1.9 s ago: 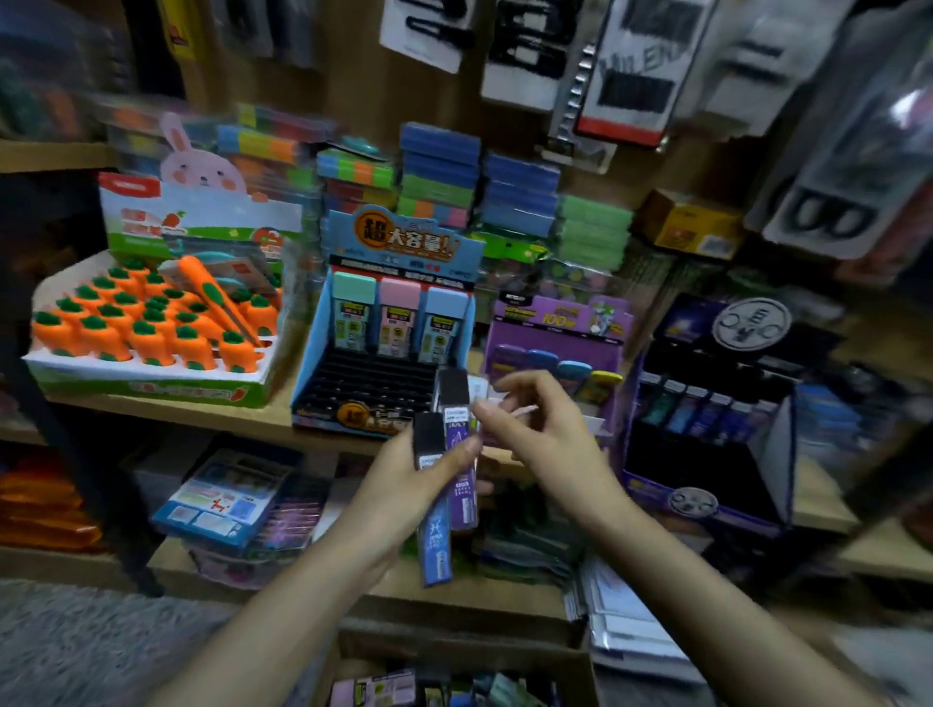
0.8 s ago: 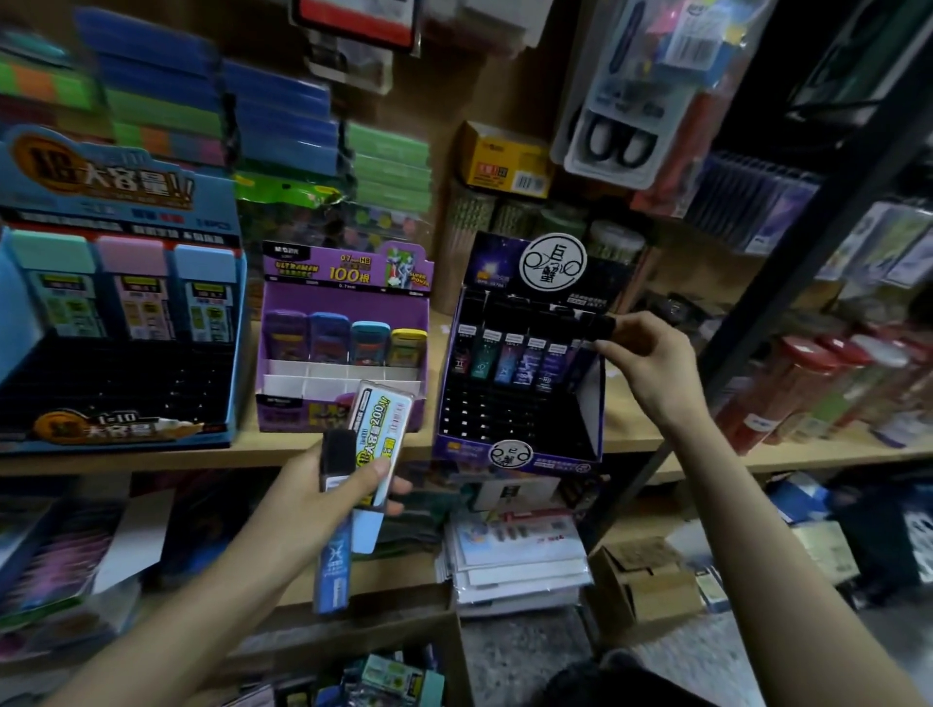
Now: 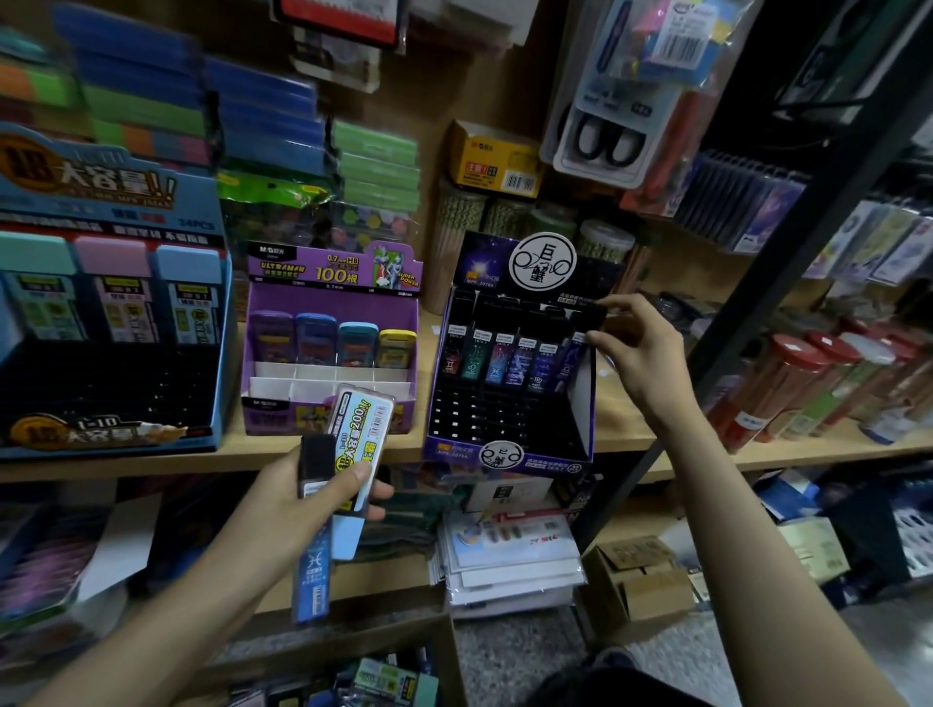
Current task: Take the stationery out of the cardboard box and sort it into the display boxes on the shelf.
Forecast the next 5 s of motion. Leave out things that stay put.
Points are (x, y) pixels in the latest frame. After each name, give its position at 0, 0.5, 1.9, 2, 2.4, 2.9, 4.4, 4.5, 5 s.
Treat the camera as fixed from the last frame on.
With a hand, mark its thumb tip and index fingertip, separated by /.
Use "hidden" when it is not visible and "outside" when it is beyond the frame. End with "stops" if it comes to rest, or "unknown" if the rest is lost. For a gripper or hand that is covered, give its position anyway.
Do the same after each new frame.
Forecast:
slim blue lead tube with black cap: (313, 529) (315, 529) (3, 452) outside outside outside (483, 331) (497, 327) (456, 347)
wide lead case with light blue cap: (356, 466) (356, 469) (177, 445) (152, 473) (88, 442) (163, 294) (185, 305) stops
left hand: (361, 468)/(369, 444) (364, 467)/(372, 445) (70, 399)/(66, 399) (49, 422)/(44, 425) outside outside (333, 420)/(339, 373) (330, 417)/(338, 368) (334, 440)/(342, 385)
right hand: (587, 333)/(594, 307) (574, 348)/(582, 312) (225, 441)/(238, 431) (165, 414)/(178, 396) (21, 402)/(16, 377) (158, 269)/(170, 250) (506, 292)/(509, 294) (520, 290)/(523, 288) (468, 320)/(466, 312)

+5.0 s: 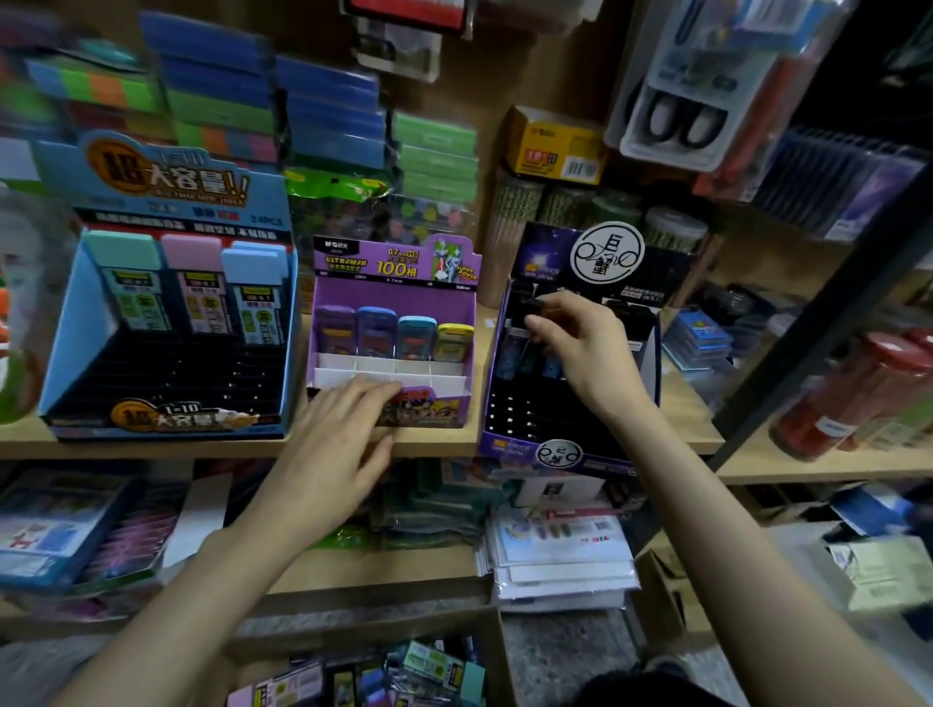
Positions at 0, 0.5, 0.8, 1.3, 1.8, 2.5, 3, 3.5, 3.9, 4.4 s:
teal rounded lead case: hidden hidden hidden hidden hidden hidden hidden outside outside (492, 558)
purple rounded lead case: hidden hidden hidden hidden hidden hidden hidden (363, 699) (349, 704) (344, 562)
teal rounded lead case: hidden hidden hidden hidden hidden hidden hidden hidden outside (375, 642)
wide lead case with pink cap: hidden hidden hidden hidden hidden outside outside outside outside (315, 612)
wide lead case with mint green cap: hidden hidden hidden outside outside hidden hidden outside outside (348, 649)
left hand: (394, 433)/(401, 378) (383, 494)/(404, 453) (324, 651)/(338, 632) outside outside outside outside outside/(351, 698) (349, 682)/(358, 681) (339, 547)/(351, 529)
right hand: (528, 315)/(526, 306) (522, 343)/(540, 355) (457, 572)/(462, 564) outside/(447, 695) outside/(419, 704) outside outside outside (419, 691)/outside (494, 584)/(493, 565)

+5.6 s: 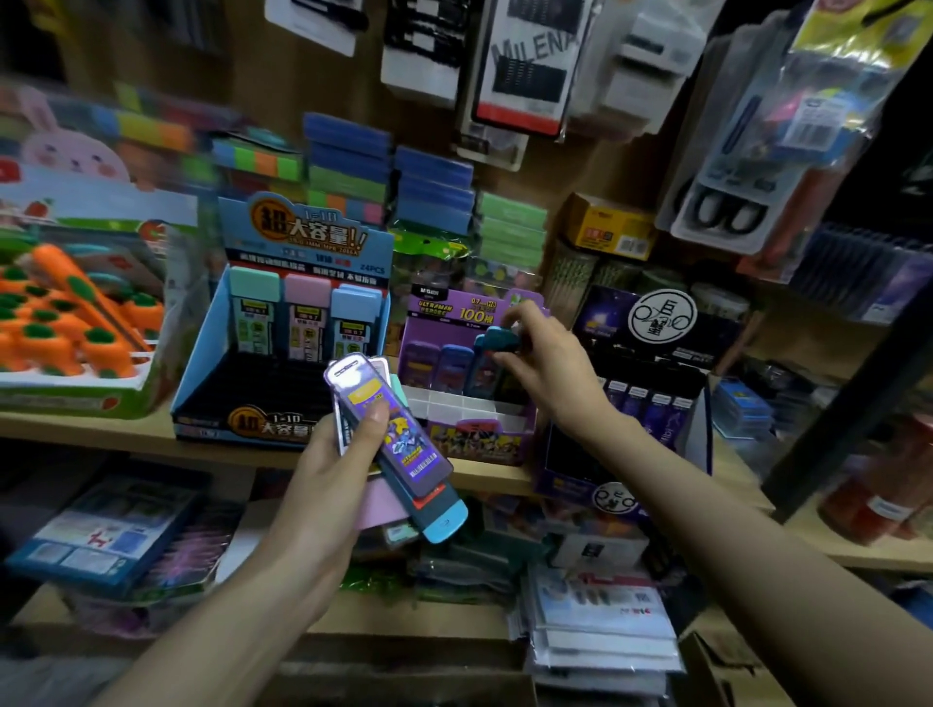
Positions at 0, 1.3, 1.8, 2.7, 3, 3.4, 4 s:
purple rounded lead case: (388, 426) (468, 487) (461, 353) (418, 337) (418, 353) stops
teal rounded lead case: (423, 496) (450, 562) (369, 491) (305, 492) (312, 495) (348, 473) (471, 424)
wide lead case with pink cap: (369, 466) (420, 531) (347, 436) (276, 431) (284, 431) (311, 428) (402, 462)
wide lead case with mint green cap: (397, 510) hidden hidden hidden hidden hidden (427, 539)
left hand: (366, 412)/(389, 401) (465, 499)/(462, 474) (368, 434)/(370, 426) (297, 433)/(305, 414) (307, 436)/(314, 418) (336, 416)/(334, 401) (416, 440)/(413, 423)
right hand: (495, 353)/(506, 325) (464, 413)/(472, 431) (481, 314)/(494, 311) (425, 308)/(434, 292) (425, 328)/(437, 320) (377, 402)/(401, 438) (497, 450)/(500, 442)

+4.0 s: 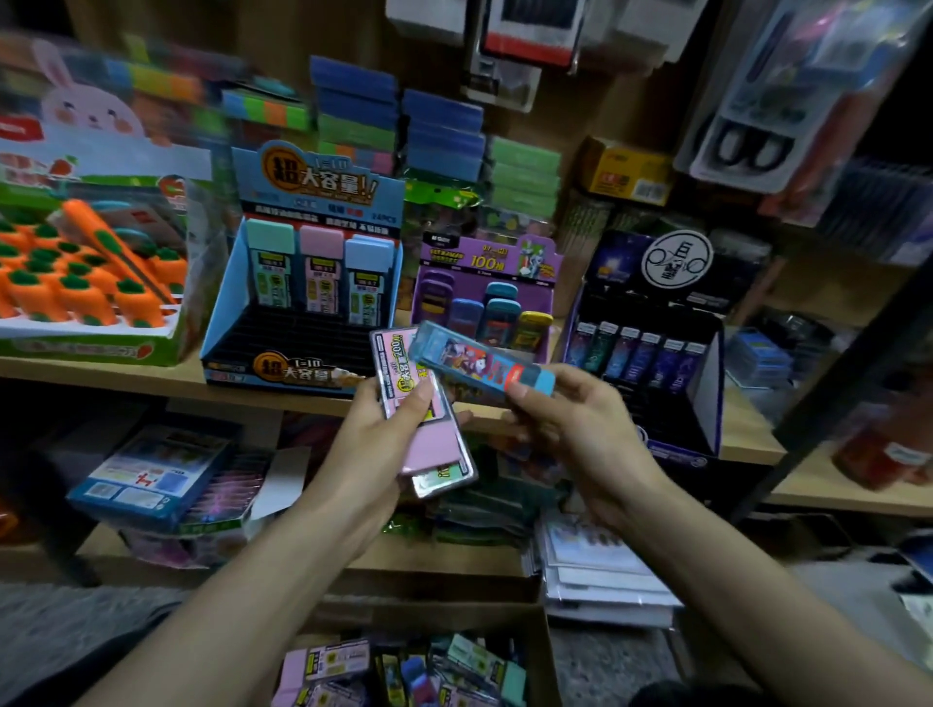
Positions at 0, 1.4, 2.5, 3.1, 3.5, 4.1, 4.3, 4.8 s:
teal rounded lead case: (481, 364) (498, 314) stops
wide lead case with pink cap: (415, 401) (442, 398) (398, 421) (265, 349) (318, 257) (315, 260) (310, 273) (321, 281)
wide lead case with mint green cap: (440, 469) (407, 419) (355, 379) (153, 353) (139, 362) (165, 367) (162, 369) (197, 256)
left hand: (428, 379)/(426, 365) (456, 397)/(437, 359) (394, 372)/(378, 334) (180, 312)/(159, 295) (127, 306)/(132, 300) (144, 309)/(160, 308) (143, 311)/(156, 306) (193, 216)/(190, 186)
right hand: (506, 387)/(509, 380) (469, 342)/(469, 344) (417, 358)/(417, 364) (264, 274)/(264, 295) (312, 214)/(325, 211) (310, 219)/(317, 214) (302, 236)/(309, 229) (325, 242)/(330, 234)

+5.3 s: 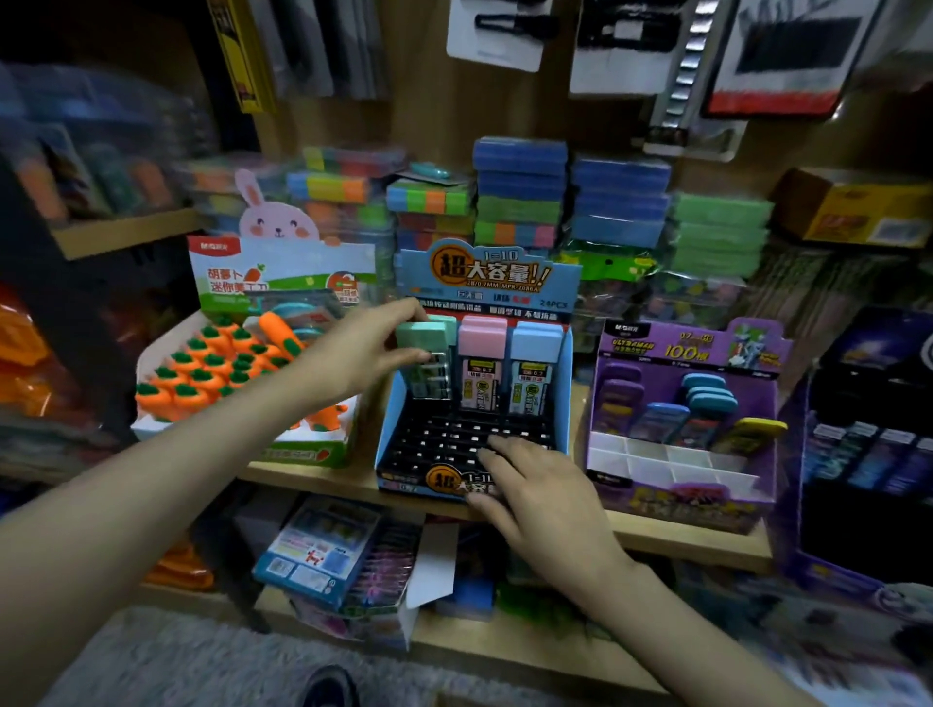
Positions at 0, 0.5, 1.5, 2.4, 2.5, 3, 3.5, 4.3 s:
left hand: (429, 354)/(426, 334) (424, 360)/(433, 314) outside outside outside outside outside outside
right hand: (470, 508)/(484, 464) (476, 504)/(487, 466) outside outside outside outside outside outside

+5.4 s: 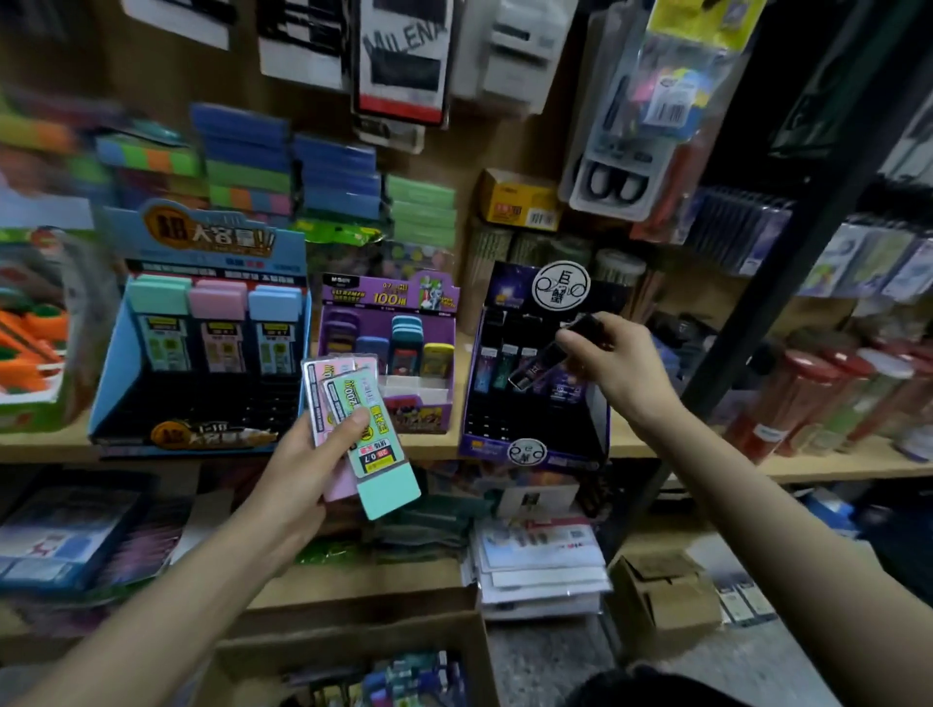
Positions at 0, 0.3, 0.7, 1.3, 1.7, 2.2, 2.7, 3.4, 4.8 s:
wide lead case with mint green cap: (372, 442) (381, 451) (374, 454) (370, 442) (346, 368) (156, 300) (143, 325) (119, 331) (119, 331)
wide lead case with pink cap: (335, 427) (346, 436) (336, 439) (331, 431) (256, 422) (19, 436) outside (179, 459) (199, 316)
wide lead case with pink cap: (321, 430) (332, 436) (323, 439) (315, 432) (267, 417) (33, 420) outside (145, 456) (44, 421)
slim dark lead tube with black cap: (553, 354) (523, 354) (510, 357) (501, 370) stops
left hand: (365, 413)/(368, 392) (372, 424)/(376, 401) (363, 429)/(367, 400) (361, 416)/(361, 392) (265, 396)/(277, 377) (37, 402)/(45, 380) (3, 405)/(20, 381) (178, 448)/(180, 427) (63, 408)/(99, 404)
right hand: (559, 332)/(561, 335) (515, 335)/(522, 336) (501, 343)/(515, 321) (385, 433)/(389, 455) (358, 394)/(357, 387) (152, 285)/(175, 288) (151, 323)/(147, 287) (190, 395)/(190, 388) (194, 295)/(212, 287)

